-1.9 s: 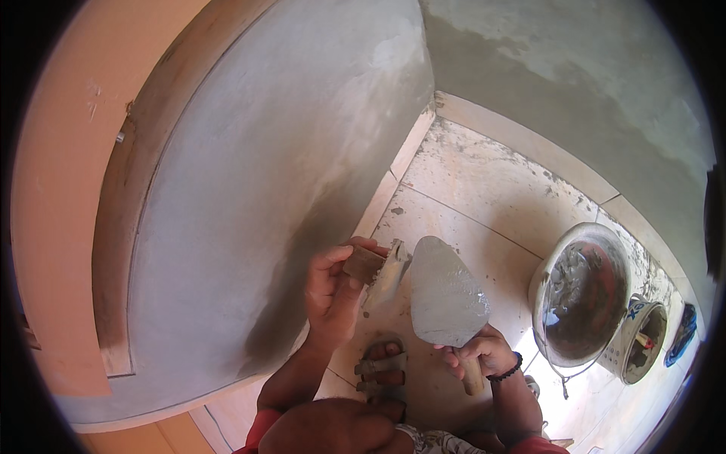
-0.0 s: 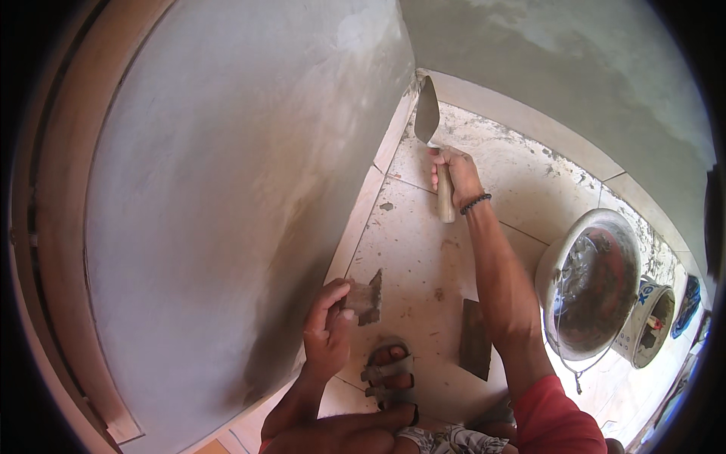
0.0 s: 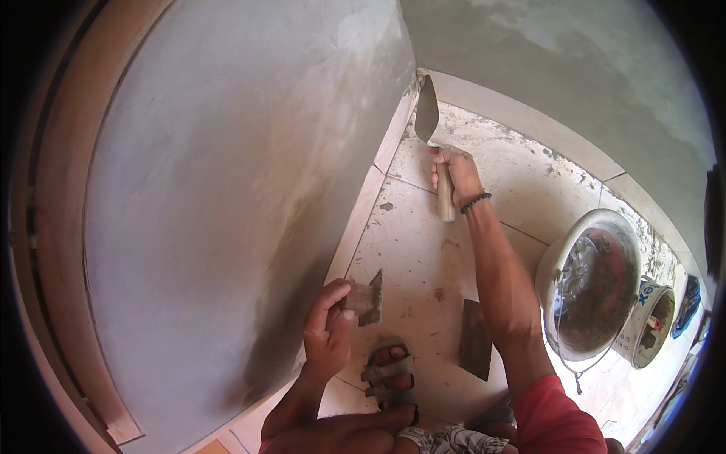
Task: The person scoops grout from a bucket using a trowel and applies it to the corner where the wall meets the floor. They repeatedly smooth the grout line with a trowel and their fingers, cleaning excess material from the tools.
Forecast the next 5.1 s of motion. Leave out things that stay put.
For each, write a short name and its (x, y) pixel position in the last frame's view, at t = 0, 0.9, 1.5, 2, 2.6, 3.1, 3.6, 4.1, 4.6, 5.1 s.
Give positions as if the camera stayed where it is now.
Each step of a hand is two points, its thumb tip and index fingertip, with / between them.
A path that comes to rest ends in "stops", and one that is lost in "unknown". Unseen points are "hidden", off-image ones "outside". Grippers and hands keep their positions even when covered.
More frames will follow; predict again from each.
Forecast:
pointed metal trowel with wooden handle: (430, 127) (411, 131) (448, 223) (418, 296) (440, 288) (614, 296) (649, 310) (643, 291) (633, 289) (623, 306)
small rectangular float with wooden block handle: (364, 299) (373, 297) (376, 297) (379, 294) (347, 306) (376, 305) (418, 314) (435, 324) (440, 328) (451, 327)
left hand: (348, 313)/(346, 289) (356, 311)/(356, 288) (355, 293)/(361, 269) (357, 280)/(376, 260) (312, 304)/(333, 272) (348, 301)/(368, 274) (401, 312)/(411, 280) (419, 323)/(429, 294) (425, 322)/(435, 298) (436, 319)/(445, 291)
right hand: (438, 157)/(432, 156) (415, 163)/(412, 162) (456, 272)/(437, 263) (463, 309)/(457, 295) (475, 316)/(473, 297) (608, 305)/(611, 247) (668, 311)/(665, 286) (659, 291)/(651, 269) (647, 298)/(640, 278) (649, 306)/(639, 281)

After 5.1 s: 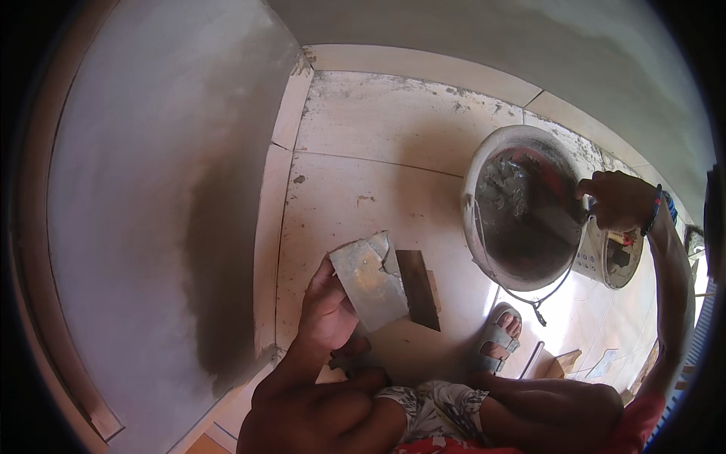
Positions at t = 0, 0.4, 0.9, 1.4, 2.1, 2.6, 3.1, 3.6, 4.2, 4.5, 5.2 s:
small rectangular float with wooden block handle: (370, 281) (365, 278) (363, 276) (361, 258) (360, 256) (357, 235) (351, 225) (342, 249) (319, 265) stops
left hand: (350, 275)/(355, 247) (344, 273)/(349, 246) (338, 270)/(343, 244) (331, 280)/(321, 228) (360, 280)/(323, 256) (357, 268)/(338, 256) (345, 254)/(330, 226) (339, 272)/(321, 248) (317, 284)/(302, 263) stops
right hand: (604, 219)/(584, 196) (562, 211)/(542, 156) (560, 207)/(519, 190) (479, 256)/(458, 280) (423, 273)/(406, 297) (421, 270)/(395, 292) (434, 190)/(411, 222) (347, 63)/(334, 66) (336, 68)/(324, 68) (331, 65)/(317, 59) (307, 68)/(303, 54)

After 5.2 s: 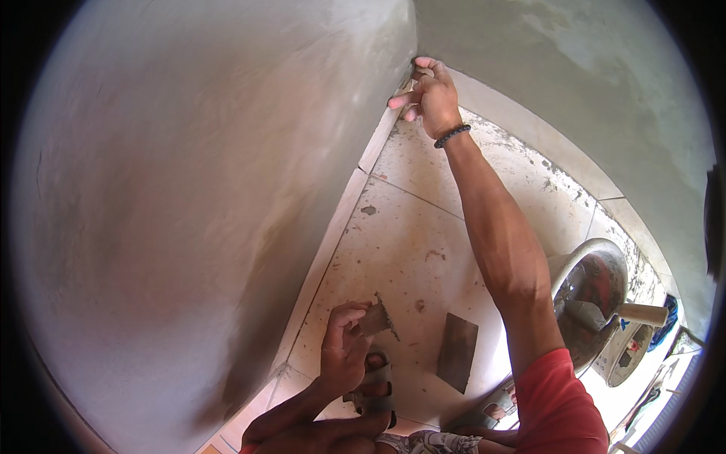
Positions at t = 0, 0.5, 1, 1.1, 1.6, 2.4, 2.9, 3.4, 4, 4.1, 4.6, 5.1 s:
small rectangular float with wooden block handle: (378, 318) (378, 318) (369, 323) (369, 323) (366, 322) (365, 321) (365, 321) (364, 321) (364, 320) (364, 320) (367, 322) (358, 328)
left hand: (370, 334)/(365, 314) (370, 334)/(363, 313) (365, 338)/(356, 314) (367, 339)/(355, 313) (365, 339)/(352, 314) (359, 343)/(346, 316) (359, 344)/(346, 317) unknown
right hand: (421, 84)/(416, 63) (424, 83)/(417, 66) (439, 93)/(441, 83) (434, 90)/(435, 79) (421, 79)/(422, 66) (422, 92)/(424, 73) (423, 88)/(422, 69) (422, 107)/(417, 93) (425, 81)/(420, 69) (424, 85)/(419, 70) (427, 122)/(424, 99) (471, 289)/(462, 215)

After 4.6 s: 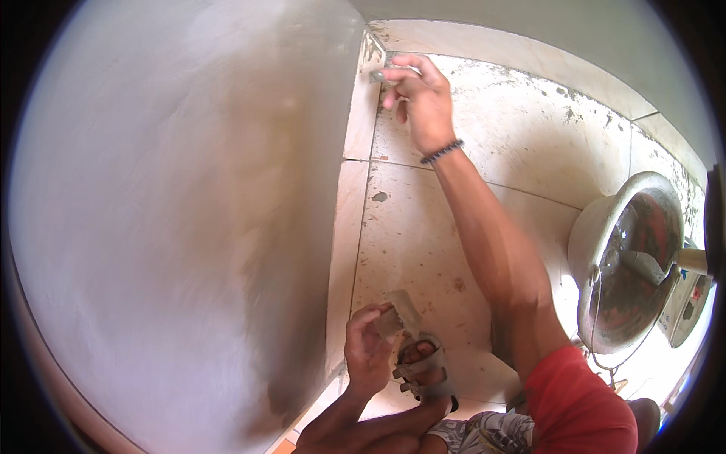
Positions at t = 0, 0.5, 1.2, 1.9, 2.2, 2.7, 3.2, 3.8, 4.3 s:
small rectangular float with wooden block handle: (398, 317) (383, 328) (389, 346) (400, 350) (390, 348) (383, 362) (390, 344) (390, 352) (404, 386)
left hand: (394, 336)/(376, 311) (352, 328)/(381, 308) (353, 349)/(386, 333) (371, 355)/(406, 335) (368, 354)/(392, 333) (354, 366)/(381, 348) (357, 358)/(386, 321) (353, 362)/(357, 314) (391, 394)/(358, 384)
right hand: (404, 86)/(392, 63) (479, 281)/(457, 187) (438, 371)/(435, 352) (501, 373)/(486, 261) (491, 366)/(501, 273) (460, 342)/(440, 342) (444, 345)/(441, 335) (467, 361)/(445, 347) (441, 419)/(498, 311)

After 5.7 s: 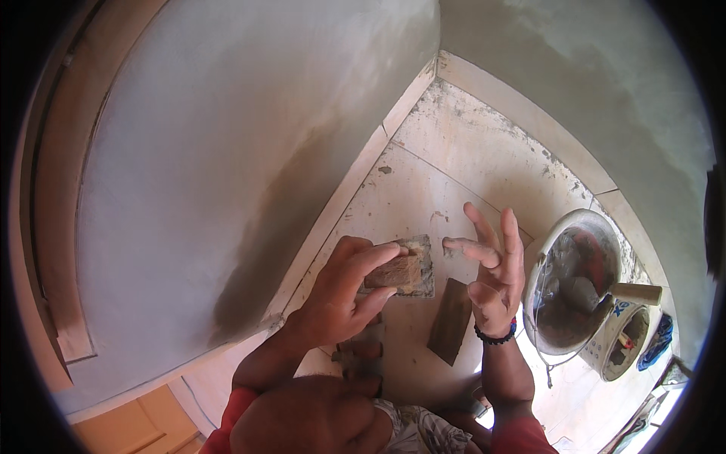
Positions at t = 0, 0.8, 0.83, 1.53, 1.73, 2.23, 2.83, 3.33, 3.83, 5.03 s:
small rectangular float with wooden block handle: (403, 269) (403, 274) (402, 272) (379, 271) (379, 276) (372, 279) stops
left hand: (382, 290)/(393, 249) (385, 288)/(397, 251) (384, 285)/(395, 250) (363, 287)/(362, 255) (361, 293)/(362, 261) (357, 294)/(357, 265) (356, 291)/(354, 265) (358, 292)/(354, 269) (359, 293)/(352, 274) (350, 294)/(344, 277)
right hand: (470, 289)/(505, 209) (463, 300)/(466, 228) (463, 300)/(468, 226) (471, 125)/(466, 114) (469, 101)/(459, 93) (455, 85)/(449, 75) (446, 76)/(439, 61) (451, 67)/(441, 58) (447, 54)/(439, 52) (453, 66)/(445, 58)

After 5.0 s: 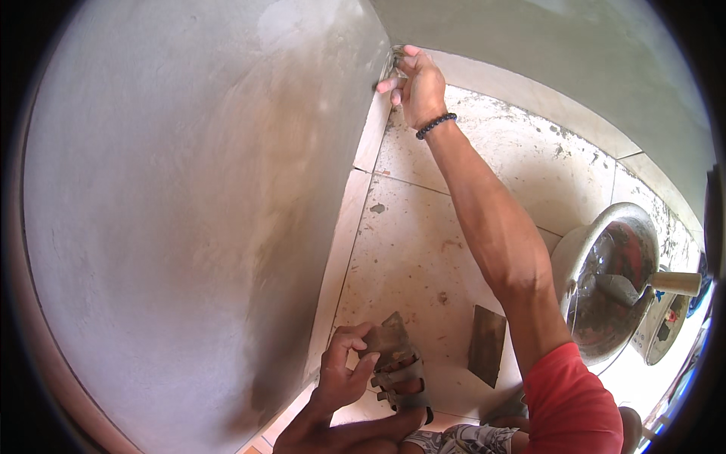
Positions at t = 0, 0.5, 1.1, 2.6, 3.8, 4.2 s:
small rectangular float with wooden block handle: (388, 339) (389, 340) (388, 338) (391, 336) (385, 353) (380, 361)
left hand: (374, 356)/(362, 344) (376, 354)/(364, 345) (376, 355)/(361, 346) (377, 350)/(365, 339) (359, 358)/(387, 319) (350, 354)/(374, 323)
right hand: (415, 59)/(403, 50) (400, 50)/(392, 42) (418, 78)/(413, 69) (441, 150)/(440, 133) (447, 365)/(411, 376) (481, 363)/(492, 301)

